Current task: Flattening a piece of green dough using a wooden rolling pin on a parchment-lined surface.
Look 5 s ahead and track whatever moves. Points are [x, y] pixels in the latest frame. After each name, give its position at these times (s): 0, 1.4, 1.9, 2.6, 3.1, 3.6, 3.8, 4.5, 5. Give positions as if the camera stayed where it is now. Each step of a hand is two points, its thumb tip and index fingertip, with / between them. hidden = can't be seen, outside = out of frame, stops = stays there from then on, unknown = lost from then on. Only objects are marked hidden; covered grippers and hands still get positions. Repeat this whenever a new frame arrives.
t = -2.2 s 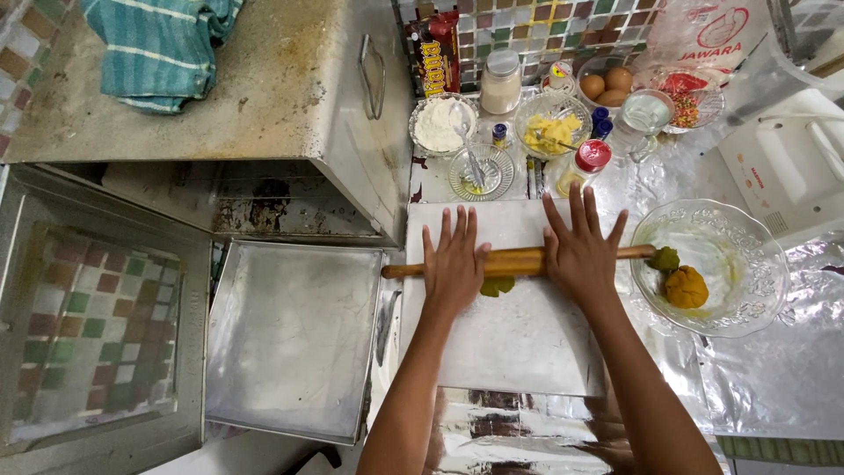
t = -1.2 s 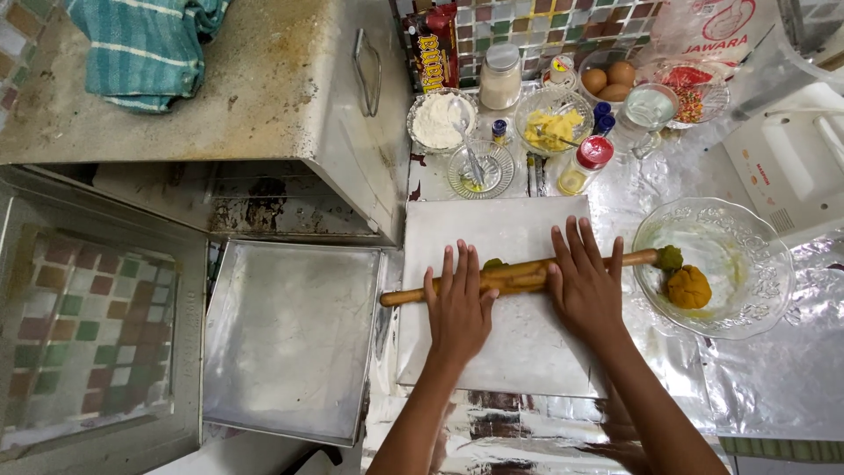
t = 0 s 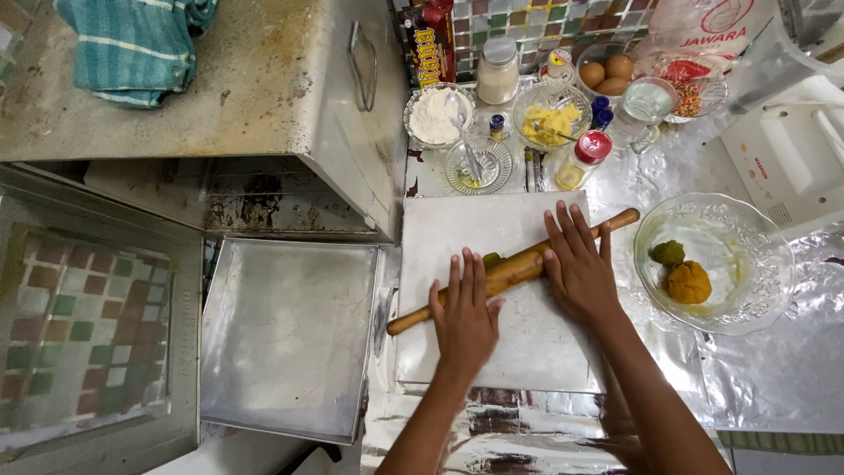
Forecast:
wooden rolling pin: [517, 269] [499, 254] [509, 270] [494, 250] [512, 281] [500, 259] [497, 254] [511, 278] [493, 251]
left hand: [504, 295]/[478, 255] [481, 261]/[450, 227] [502, 296]/[467, 258] [467, 244]/[437, 219] [505, 316]/[471, 277] [476, 263]/[452, 232] [470, 249]/[443, 221] [494, 309]/[471, 270] [463, 244]/[442, 212]
right hand: [546, 250]/[545, 214] [518, 223]/[521, 189] [534, 260]/[535, 222] [508, 214]/[507, 179] [545, 284]/[541, 246] [518, 239]/[518, 204] [514, 228]/[515, 194] [543, 279]/[533, 246] [509, 226]/[509, 192]

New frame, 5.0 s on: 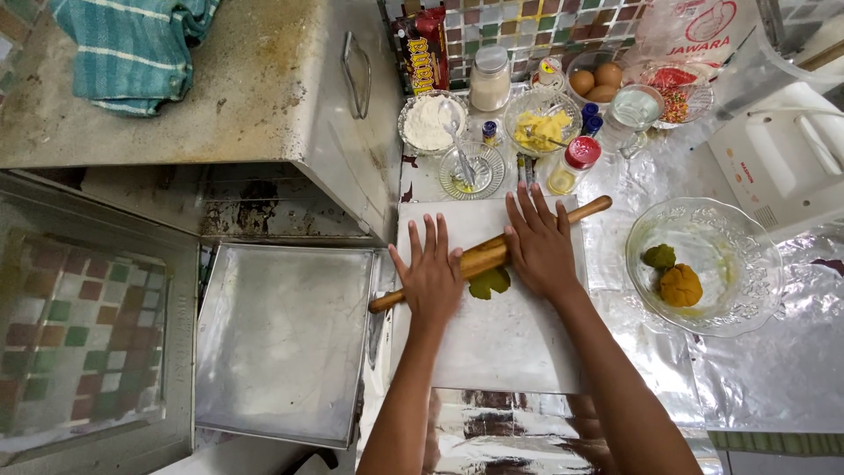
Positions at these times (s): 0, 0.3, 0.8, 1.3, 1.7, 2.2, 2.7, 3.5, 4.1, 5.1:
wooden rolling pin: [491, 253] [496, 260] [507, 278] [487, 252] [493, 262] [511, 277] [498, 256] [500, 261] [507, 271] [504, 269]
left hand: [461, 247]/[440, 215] [470, 264]/[449, 230] [491, 309]/[468, 270] [460, 249]/[427, 218] [471, 272]/[448, 241] [497, 309]/[471, 271] [475, 256]/[451, 230] [477, 268]/[462, 242] [494, 297]/[467, 254] [488, 283]/[456, 245]
right hand: [507, 228]/[506, 195] [514, 243]/[511, 209] [535, 275]/[535, 238] [496, 227]/[505, 191] [505, 250]/[507, 217] [537, 283]/[537, 244] [507, 244]/[515, 206] [507, 258]/[518, 219] [514, 283]/[528, 240] [507, 284]/[527, 239]

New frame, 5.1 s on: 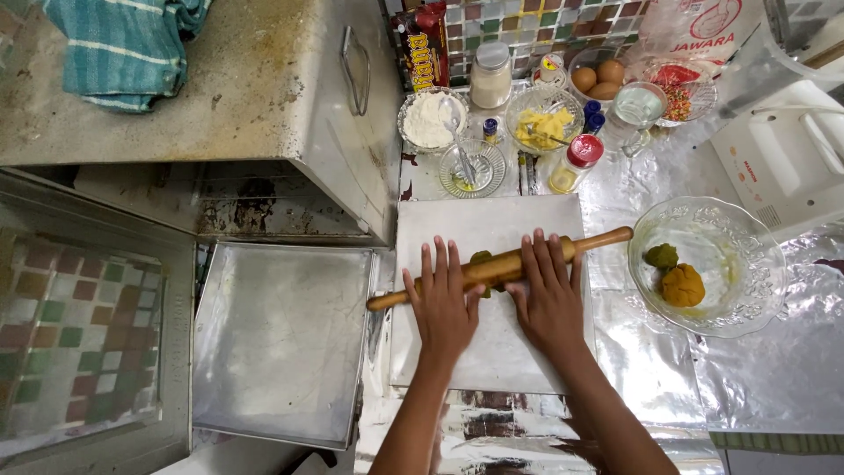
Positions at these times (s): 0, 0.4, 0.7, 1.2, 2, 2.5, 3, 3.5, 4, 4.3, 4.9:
wooden rolling pin: [501, 268] [501, 263] [493, 247] [501, 278] [492, 254] [502, 277] [485, 253] [505, 279] [489, 257] [488, 255] [506, 280]
left hand: [484, 283]/[453, 244] [485, 272]/[453, 236] [471, 233]/[446, 199] [488, 305]/[465, 268] [468, 254]/[443, 224] [496, 314]/[462, 279] [462, 257]/[431, 227] [505, 325]/[477, 286] [468, 271]/[451, 244] [467, 266]/[453, 236] [486, 316]/[479, 276]
right hand: [504, 283]/[523, 238] [501, 276]/[522, 230] [490, 242]/[508, 199] [518, 303]/[523, 260] [505, 252]/[503, 216] [529, 293]/[525, 254] [487, 244]/[489, 208] [530, 301]/[527, 261] [503, 252]/[496, 222] [499, 247]/[493, 221] [540, 297]/[524, 271]

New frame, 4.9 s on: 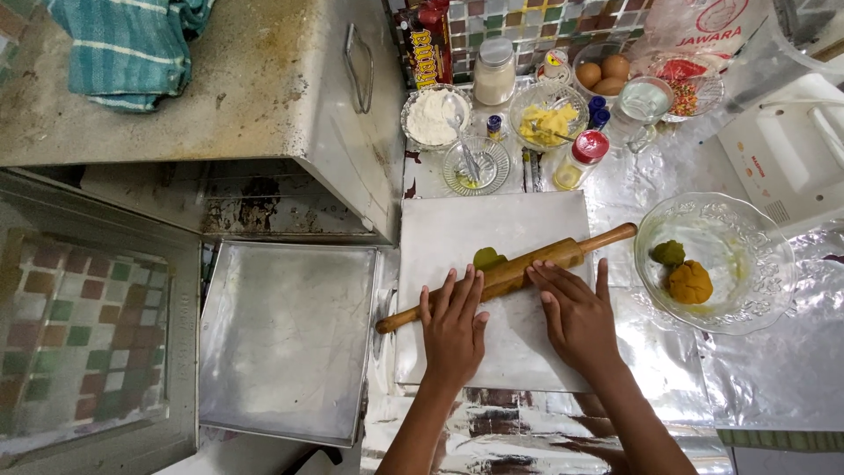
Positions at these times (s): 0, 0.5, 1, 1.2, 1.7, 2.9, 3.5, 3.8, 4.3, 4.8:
wooden rolling pin: [509, 276] [499, 251] [505, 264] [505, 266] [504, 272] [503, 271] [507, 281] [503, 259] [505, 274] [507, 285]
left hand: [489, 312]/[482, 273] [471, 244]/[461, 221] [474, 266]/[467, 228] [475, 275]/[467, 235] [474, 283]/[467, 245] [479, 279]/[464, 242] [483, 297]/[461, 258] [475, 241]/[460, 217] [480, 276]/[467, 247] [479, 293]/[467, 265]
right hand: [542, 293]/[527, 267] [516, 225]/[514, 227] [519, 252]/[513, 241] [539, 234]/[535, 225] [540, 250]/[536, 221] [536, 248]/[532, 219] [541, 258]/[537, 233] [533, 219]/[529, 183] [536, 251]/[531, 217] [535, 272]/[534, 239]

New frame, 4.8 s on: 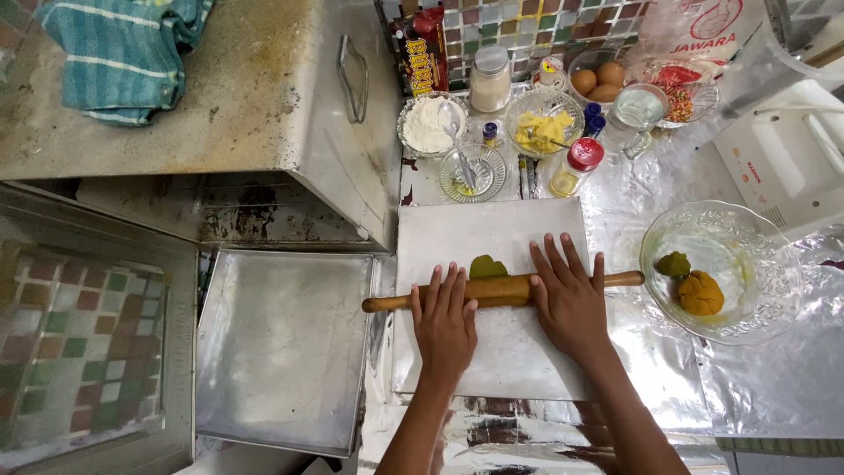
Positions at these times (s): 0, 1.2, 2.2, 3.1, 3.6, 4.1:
wooden rolling pin: [504, 290] [505, 298] [503, 291] [477, 275] [491, 292] [497, 283]
left hand: [476, 299]/[464, 271] [475, 316]/[463, 281] [480, 308]/[462, 272] [445, 277]/[424, 249] [473, 319]/[452, 279] [473, 275]/[455, 243]
right hand: [532, 277]/[531, 244] [533, 296]/[537, 256] [525, 287]/[524, 248] [474, 221]/[472, 189] [503, 273]/[505, 230] [517, 269]/[522, 227]

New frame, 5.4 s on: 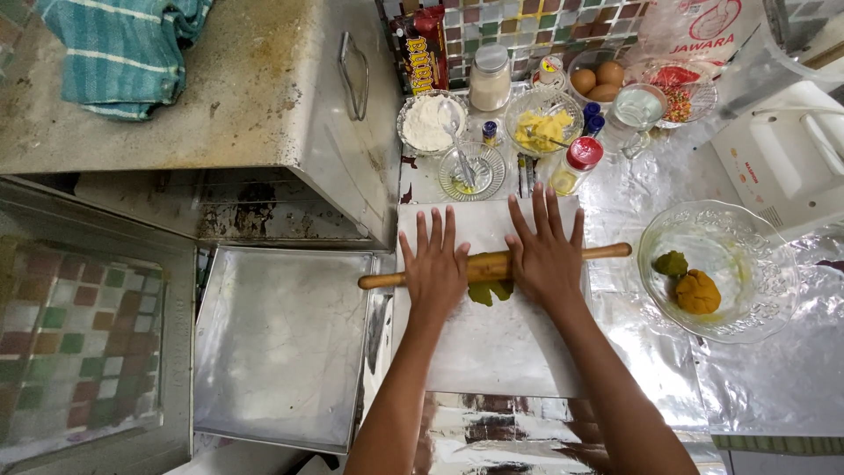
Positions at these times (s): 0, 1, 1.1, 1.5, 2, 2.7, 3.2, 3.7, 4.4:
wooden rolling pin: [494, 267] [502, 298] [503, 300] [499, 276] [496, 274] [505, 302] [450, 257] [414, 255] [416, 251]
left hand: [468, 243]/[449, 208] [484, 315]/[461, 275] [484, 321]/[461, 281] [480, 270]/[458, 235] [476, 262]/[456, 229] [492, 322]/[477, 283] [439, 297]/[413, 275] [421, 288]/[396, 286] [423, 283]/[397, 280]
right hand: [507, 235]/[511, 197] [517, 314]/[515, 269] [520, 319]/[522, 276] [509, 264]/[509, 225] [504, 258]/[502, 221] [554, 319]/[538, 267] [506, 306]/[511, 270] [490, 302]/[493, 264] [492, 260]/[497, 244]

